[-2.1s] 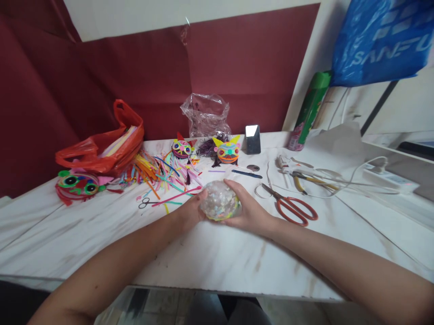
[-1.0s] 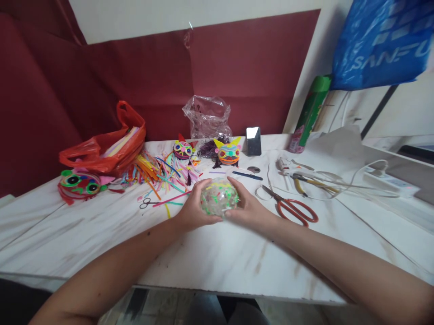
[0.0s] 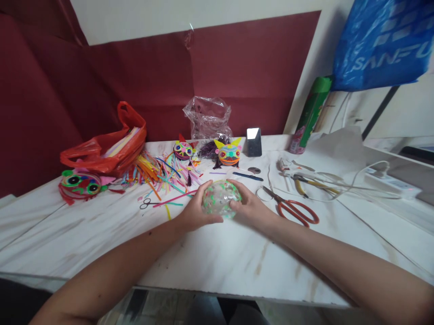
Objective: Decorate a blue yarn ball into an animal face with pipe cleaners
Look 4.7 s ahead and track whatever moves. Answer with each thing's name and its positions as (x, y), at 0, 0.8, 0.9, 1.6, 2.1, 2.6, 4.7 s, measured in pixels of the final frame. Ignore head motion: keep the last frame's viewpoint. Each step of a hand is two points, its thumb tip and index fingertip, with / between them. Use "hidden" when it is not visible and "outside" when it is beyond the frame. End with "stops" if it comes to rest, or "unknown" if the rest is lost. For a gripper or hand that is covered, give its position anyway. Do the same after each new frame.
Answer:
clear plastic ball with green and yellow flecks: (221, 200) (222, 198) (223, 197) (226, 194) (229, 194) (222, 198) hidden
left hand: (223, 222)/(211, 181) (224, 216)/(210, 182) (223, 214)/(210, 181) (223, 209)/(212, 183) (218, 206)/(212, 184) (212, 200)/(212, 201) unknown
right hand: (229, 202)/(224, 182) (230, 204)/(226, 184) (232, 201)/(226, 183) (240, 188)/(226, 186) (244, 191)/(229, 184) (236, 195)/(225, 189) (247, 179)/(252, 185)

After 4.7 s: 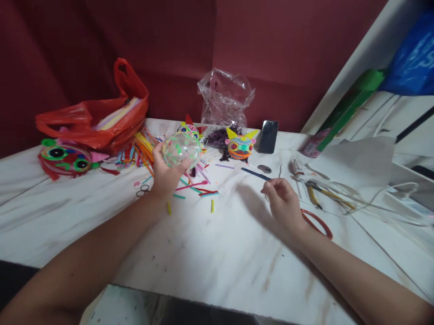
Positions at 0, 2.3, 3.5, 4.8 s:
clear plastic ball with green and yellow flecks: hidden (215, 183) (219, 185) (223, 195)
small white hot glue gun: (298, 170) (299, 173) (313, 168) (332, 185)
right hand: (266, 182)/(268, 188) (307, 179)/(309, 180) (308, 177)/(314, 178) (218, 213)/(233, 173)

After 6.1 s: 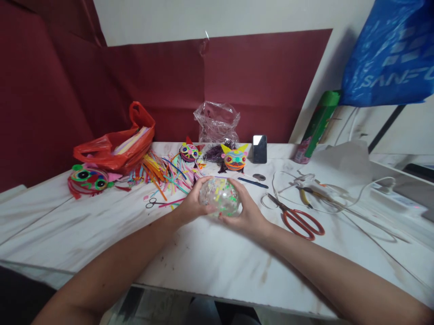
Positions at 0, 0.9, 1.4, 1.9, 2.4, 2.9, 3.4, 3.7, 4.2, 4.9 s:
clear plastic ball with green and yellow flecks: (220, 197) (221, 202) (220, 202) (222, 202) (222, 207) (213, 201) (216, 198) (219, 200) stops
left hand: (217, 209)/(212, 178) (213, 209)/(214, 182) (213, 210)/(215, 182) (215, 196)/(217, 195) (219, 208)/(220, 213) (198, 175)/(200, 179) (203, 213)/(206, 179) (216, 215)/(216, 186) (217, 218)/(216, 184) (218, 214)/(217, 185)
right hand: (221, 214)/(227, 179) (221, 219)/(219, 188) (221, 219)/(219, 188) (221, 217)/(222, 185) (220, 223)/(219, 189) (222, 215)/(224, 183) stops

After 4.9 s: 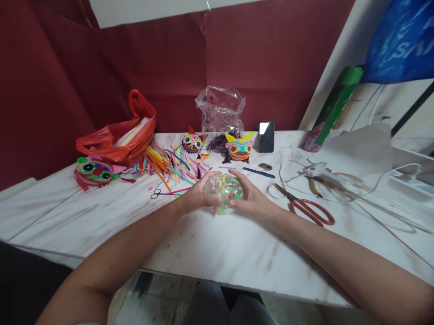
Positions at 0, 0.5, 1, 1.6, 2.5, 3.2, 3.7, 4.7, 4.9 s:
left hand: (222, 204)/(220, 175) (220, 184)/(220, 181) unknown
right hand: (228, 202)/(226, 172) (230, 192)/(226, 177) (228, 192)/(224, 181) (230, 189)/(226, 178) (229, 193)/(226, 177) (227, 190)/(225, 177) (227, 193)/(225, 177) (225, 207)/(231, 169) (225, 210)/(230, 170)

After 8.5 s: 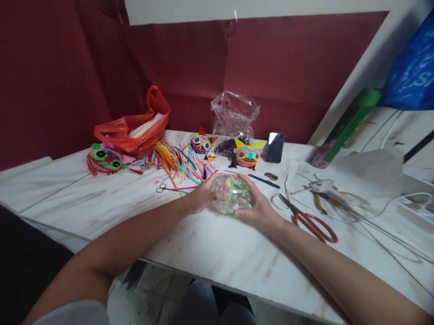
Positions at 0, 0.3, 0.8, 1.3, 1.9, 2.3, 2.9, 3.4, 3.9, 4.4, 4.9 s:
left hand: (228, 195)/(228, 178) (229, 190)/(228, 179) (229, 189)/(228, 179) (229, 189)/(227, 178) (230, 188)/(227, 178) (228, 192)/(230, 175) (235, 213)/(228, 171) (234, 211)/(233, 175) (231, 203)/(229, 174) (231, 209)/(232, 177) (230, 210)/(233, 179)

